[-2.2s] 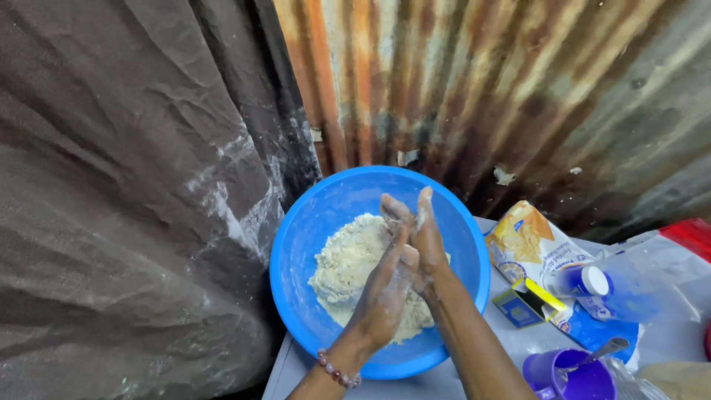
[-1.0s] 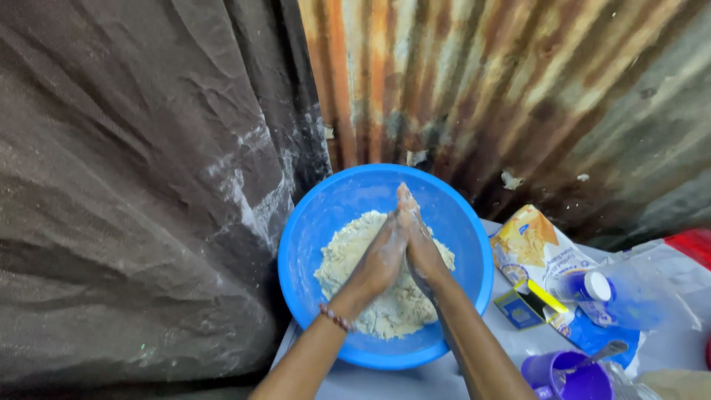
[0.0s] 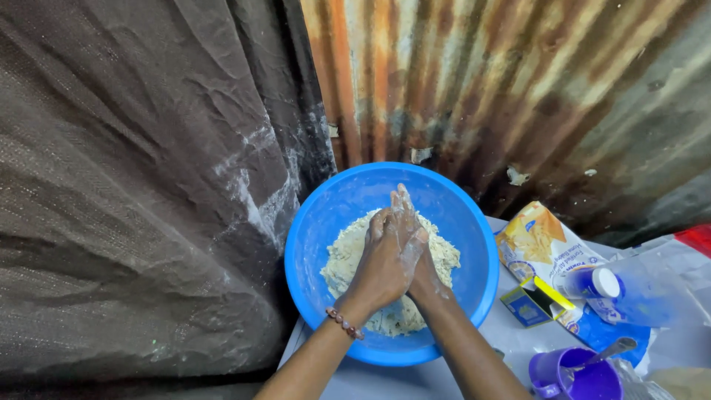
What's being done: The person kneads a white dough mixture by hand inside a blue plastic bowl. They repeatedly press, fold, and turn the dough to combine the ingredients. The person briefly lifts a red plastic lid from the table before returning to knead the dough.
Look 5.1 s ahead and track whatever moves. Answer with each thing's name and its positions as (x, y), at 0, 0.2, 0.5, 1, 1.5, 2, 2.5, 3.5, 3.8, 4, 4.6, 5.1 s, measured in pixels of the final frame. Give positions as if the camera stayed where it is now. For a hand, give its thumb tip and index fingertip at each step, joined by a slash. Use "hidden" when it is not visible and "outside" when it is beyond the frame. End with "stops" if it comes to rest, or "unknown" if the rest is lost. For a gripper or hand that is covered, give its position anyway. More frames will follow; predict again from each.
left hand: (425, 239)/(395, 213) (408, 239)/(402, 199) (414, 221)/(378, 193) (430, 253)/(381, 225) (381, 217)/(374, 222) (372, 192)/(371, 218) (370, 202)/(381, 208) (387, 223)/(399, 235) (394, 218)/(404, 221) (390, 208)/(400, 211) (391, 225)/(395, 227) (393, 241)/(407, 238)
right hand: (366, 241)/(377, 197) (365, 251)/(374, 204) (361, 264)/(368, 212) (360, 256)/(378, 214) (365, 280)/(360, 232) (369, 273)/(351, 227) (390, 222)/(372, 211) (430, 198)/(385, 200) (425, 199)/(382, 203) (415, 204)/(379, 210) (413, 197)/(377, 206) (440, 185)/(387, 191)

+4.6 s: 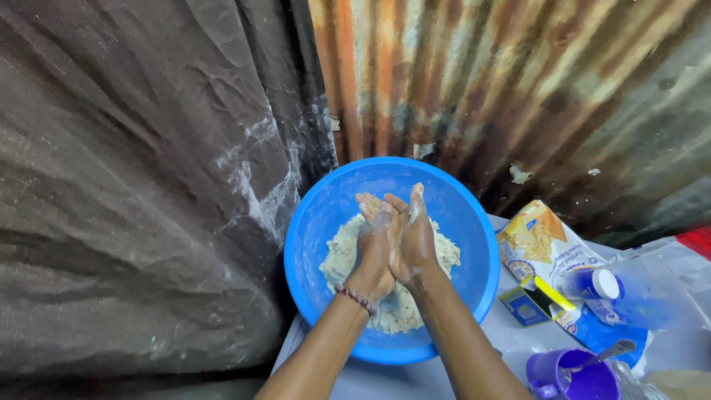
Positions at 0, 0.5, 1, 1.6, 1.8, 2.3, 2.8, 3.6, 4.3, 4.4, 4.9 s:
left hand: (394, 217)/(398, 220) (396, 234)/(409, 231) (396, 230)/(394, 218) (376, 194)/(388, 197) (370, 204)/(395, 215) (391, 220)/(399, 210) (403, 220)/(401, 207) (415, 228)/(392, 195) (378, 202)/(381, 221) (383, 199)/(382, 222) (378, 199)/(381, 216)
right hand: (417, 190)/(379, 198) (445, 178)/(390, 183) (454, 179)/(392, 179) (431, 191)/(376, 185) (384, 197)/(368, 178) (382, 207)/(382, 183) (391, 208)/(382, 195) (376, 212)/(383, 202) (381, 213)/(386, 205) (385, 210)/(385, 208) (390, 202)/(372, 223)

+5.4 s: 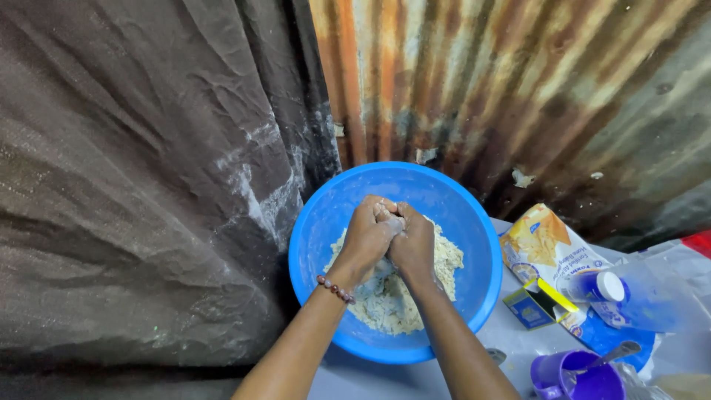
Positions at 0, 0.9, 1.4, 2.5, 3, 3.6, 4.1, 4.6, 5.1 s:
left hand: (397, 222)/(394, 216) (359, 194)/(374, 207) (358, 226)/(370, 197) (378, 211)/(374, 202) (376, 200)/(387, 209) (375, 197)/(381, 217) (380, 217)/(365, 216) (367, 214)/(373, 235) (366, 232)/(374, 230)
right hand: (399, 209)/(385, 222) (396, 203)/(378, 202) (424, 203)/(397, 197) (359, 219)/(373, 184) (363, 245)/(362, 200) (363, 264)/(356, 203) (355, 261)/(350, 212) (357, 264)/(351, 232) (351, 276)/(353, 255)

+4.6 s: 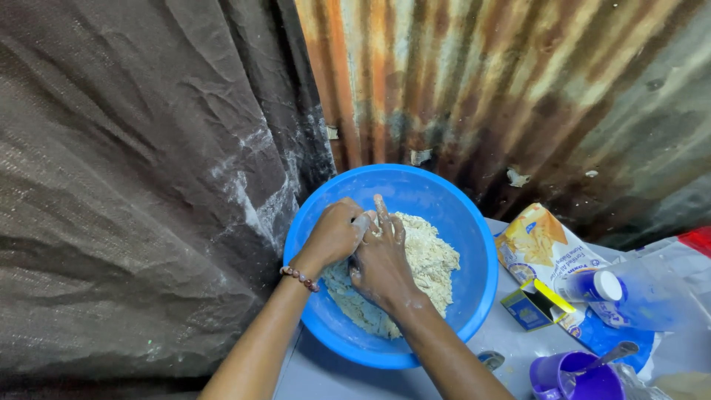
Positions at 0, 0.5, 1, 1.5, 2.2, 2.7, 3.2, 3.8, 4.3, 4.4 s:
left hand: (364, 215)/(371, 236) (362, 234)/(371, 232) (367, 240)/(370, 233) (376, 238)/(376, 218) (360, 212)/(359, 200) (350, 189)/(354, 203) (348, 217)/(355, 214) (357, 219)/(356, 242) (358, 230)/(362, 235) (357, 233)/(357, 239)
right hand: (355, 266)/(349, 234) (349, 278)/(351, 257) (350, 277)/(351, 254) (350, 278)/(351, 250) (349, 273)/(345, 242) (349, 259)/(349, 244) (383, 229)/(382, 212) (381, 234)/(376, 218) stops

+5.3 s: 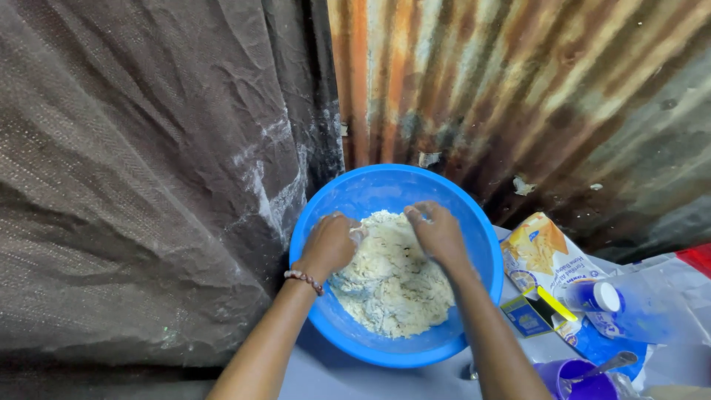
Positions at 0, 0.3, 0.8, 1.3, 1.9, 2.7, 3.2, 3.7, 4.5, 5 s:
white dough mixture: (392, 274) (396, 269) (392, 261) (393, 265) (392, 271) (389, 273) (398, 282) (397, 294) (395, 288) (397, 285)
left hand: (363, 234)/(358, 231) (377, 242)/(365, 223) (376, 226)/(372, 198) (377, 253)/(381, 232) (375, 229)/(380, 218) (364, 235)/(340, 219) (385, 254)/(366, 227) (379, 278)/(371, 239) (368, 243)/(373, 224) (367, 251)/(369, 216)
right hand: (406, 208)/(412, 207) (395, 229)/(414, 218) (387, 223)/(399, 195) (416, 271)/(403, 238) (403, 262)/(402, 260) (337, 214)/(350, 217) (397, 249)/(383, 231) (418, 285)/(393, 249) (393, 250)/(387, 218) (408, 280)/(404, 231)

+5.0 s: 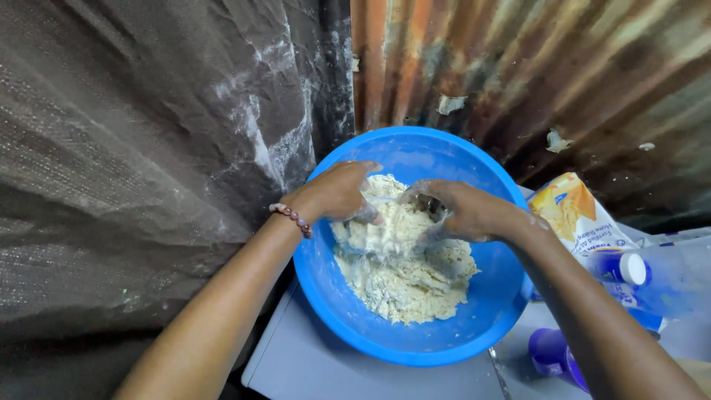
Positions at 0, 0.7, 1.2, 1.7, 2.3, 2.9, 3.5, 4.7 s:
white dough mixture: (401, 248) (404, 250) (401, 227) (404, 231) (396, 230) (397, 234) (398, 225) (387, 246)
left hand: (370, 211)/(373, 171) (376, 215)/(386, 194) (378, 234)/(377, 182) (382, 222)/(387, 182) (354, 230)/(348, 229) (383, 189)/(371, 171) (391, 190)/(380, 164) (356, 203)/(364, 181)
right hand: (414, 244)/(412, 189) (424, 230)/(402, 182) (439, 207)/(416, 168) (434, 241)/(425, 197) (398, 196)/(377, 185) (402, 158)/(421, 162) (401, 143)/(389, 156) (387, 216)/(388, 196)

